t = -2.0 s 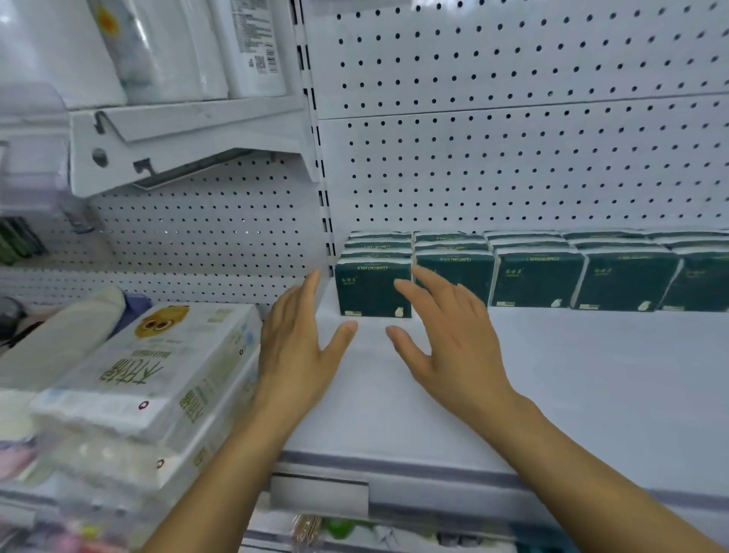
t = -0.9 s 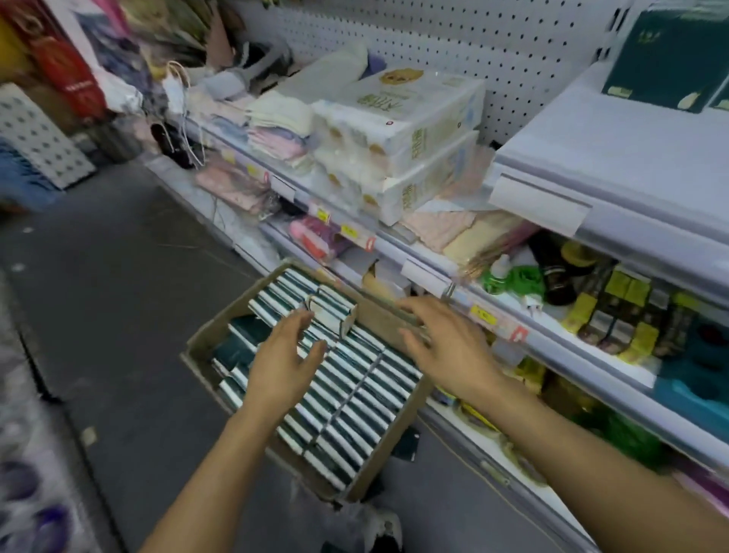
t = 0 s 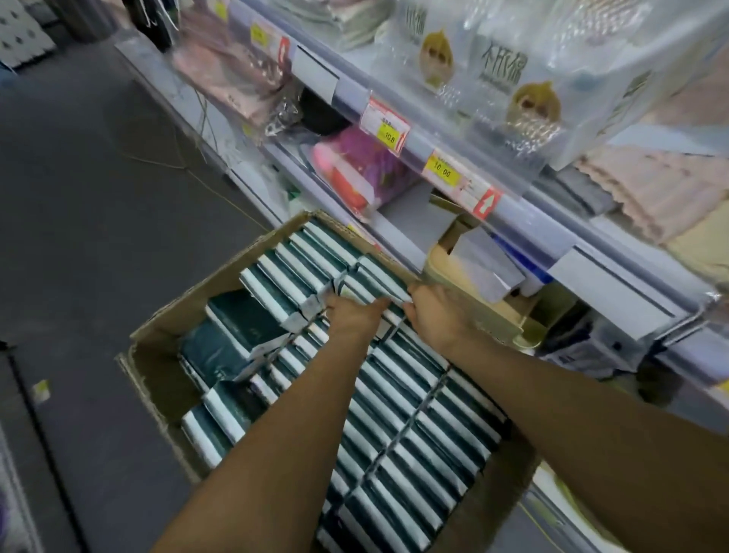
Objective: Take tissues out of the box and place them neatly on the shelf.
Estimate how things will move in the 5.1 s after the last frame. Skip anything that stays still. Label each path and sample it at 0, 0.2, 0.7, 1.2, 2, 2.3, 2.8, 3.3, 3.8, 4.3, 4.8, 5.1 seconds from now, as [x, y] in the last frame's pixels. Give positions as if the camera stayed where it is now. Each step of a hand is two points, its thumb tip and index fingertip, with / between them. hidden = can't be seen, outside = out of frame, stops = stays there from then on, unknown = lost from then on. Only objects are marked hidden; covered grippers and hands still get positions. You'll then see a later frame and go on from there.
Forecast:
green tissue pack: [384, 279] [381, 288] [401, 324] hidden hidden hidden hidden hidden hidden hidden hidden hidden
green tissue pack: [364, 293] [350, 303] [369, 356] outside hidden hidden hidden hidden hidden hidden hidden hidden
left hand: [387, 291]/[326, 288] [369, 304]/[326, 305] [353, 345]/[330, 307] [612, 525]/[625, 509] unknown
right hand: [413, 301]/[416, 304] [401, 305]/[410, 304] [427, 347]/[433, 338] outside unknown

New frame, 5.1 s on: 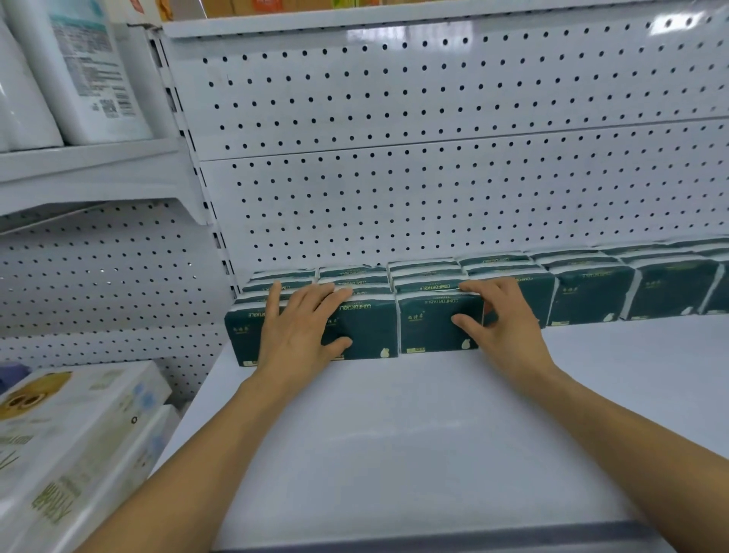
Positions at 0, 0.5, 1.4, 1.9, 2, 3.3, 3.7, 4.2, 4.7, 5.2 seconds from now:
green tissue pack: outside outside outside outside outside outside outside outside outside [556, 348]
green tissue pack: outside outside outside outside outside outside outside outside outside [444, 424]
left hand: [347, 339]/[343, 289] [360, 345]/[343, 294] outside outside outside outside outside outside outside [443, 423]/[450, 419]
right hand: [457, 315]/[462, 285] [426, 339]/[435, 302] outside outside outside outside outside outside outside [621, 383]/[639, 348]

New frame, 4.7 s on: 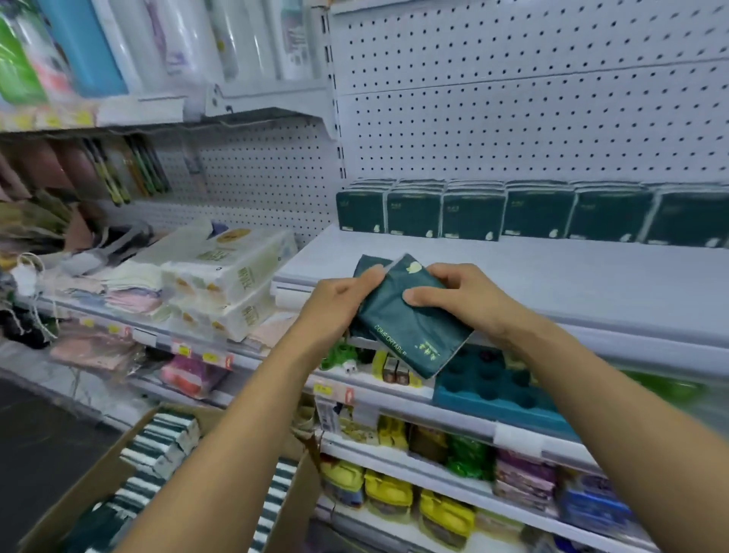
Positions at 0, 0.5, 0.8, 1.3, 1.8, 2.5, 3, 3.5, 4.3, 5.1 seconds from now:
green tissue pack: [416, 316] [545, 228] [551, 233] [539, 221] stops
green tissue pack: [371, 279] [436, 239] [462, 239] [474, 228] [496, 227] [628, 230] [611, 225] stops
left hand: [380, 265]/[386, 301] [435, 233]/[440, 233] [452, 236]/[440, 197] [465, 214]/[481, 193] [487, 216]/[495, 190] [539, 232]/[549, 183] [533, 226]/[545, 184] [546, 237]/[542, 195] [268, 362]/[248, 328] [76, 543]/[56, 528]
right hand: [403, 294]/[409, 295] [558, 235]/[580, 217] [562, 237]/[585, 235] [552, 234]/[567, 232] [566, 201]/[585, 198] [647, 229]/[656, 224] [636, 220]/[657, 215] [616, 230]/[634, 201] [310, 354]/[304, 323] [144, 484]/[143, 472]

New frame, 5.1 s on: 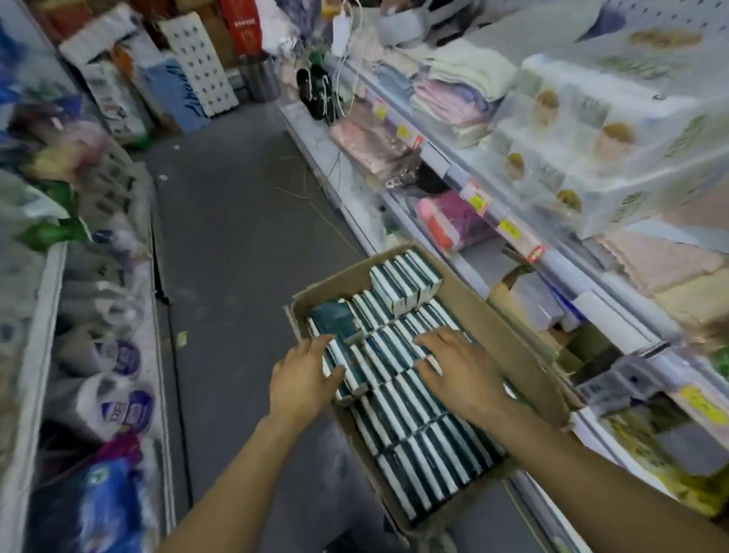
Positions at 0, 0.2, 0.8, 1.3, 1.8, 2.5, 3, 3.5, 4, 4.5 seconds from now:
green tissue pack: [349, 365] [349, 365] [362, 359] [388, 354] [468, 374] hidden hidden hidden hidden hidden
green tissue pack: [334, 374] [334, 374] [343, 390] [351, 382] [402, 377] hidden hidden hidden hidden hidden
left hand: [342, 361]/[328, 330] [338, 363]/[326, 336] [350, 363]/[338, 335] [346, 377]/[340, 343] [416, 349]/[422, 363] unknown
right hand: [416, 356]/[413, 336] [376, 355]/[377, 341] [370, 370]/[377, 362] [401, 367]/[409, 349] [485, 421]/[492, 384] unknown

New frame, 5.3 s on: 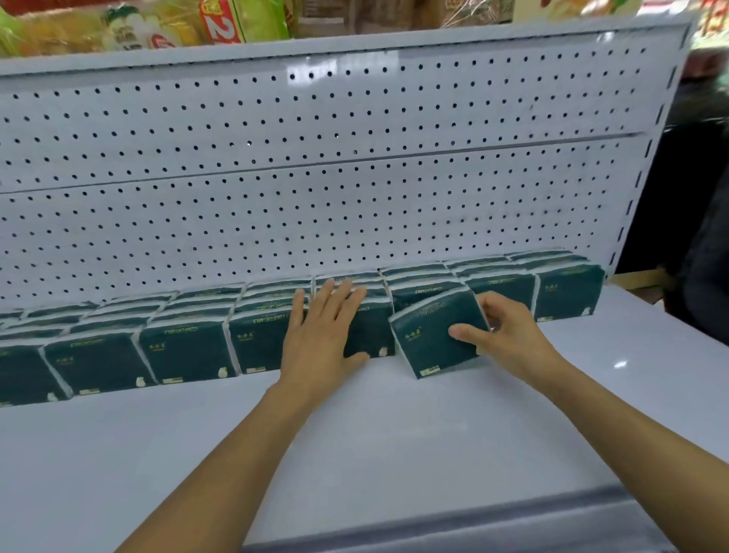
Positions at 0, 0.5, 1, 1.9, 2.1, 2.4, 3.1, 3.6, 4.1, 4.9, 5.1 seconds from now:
left hand: [370, 343]/[359, 280] [360, 337]/[359, 282] [370, 338]/[357, 281] outside unknown
right hand: [451, 328]/[456, 313] [445, 320]/[467, 309] [454, 332]/[482, 307] outside outside unknown

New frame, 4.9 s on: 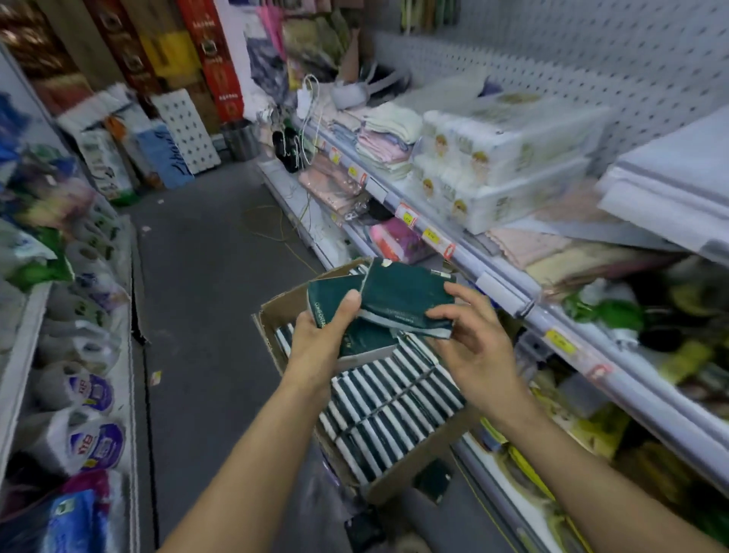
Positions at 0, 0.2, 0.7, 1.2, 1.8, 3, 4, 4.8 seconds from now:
green tissue pack: [407, 296] [488, 313] outside hidden hidden hidden hidden hidden
green tissue pack: [347, 317] [399, 327] outside hidden hidden hidden hidden hidden
left hand: [365, 288]/[349, 299] [425, 318]/[402, 307] outside unknown
right hand: [439, 340]/[426, 314] [520, 380]/[524, 351] outside unknown

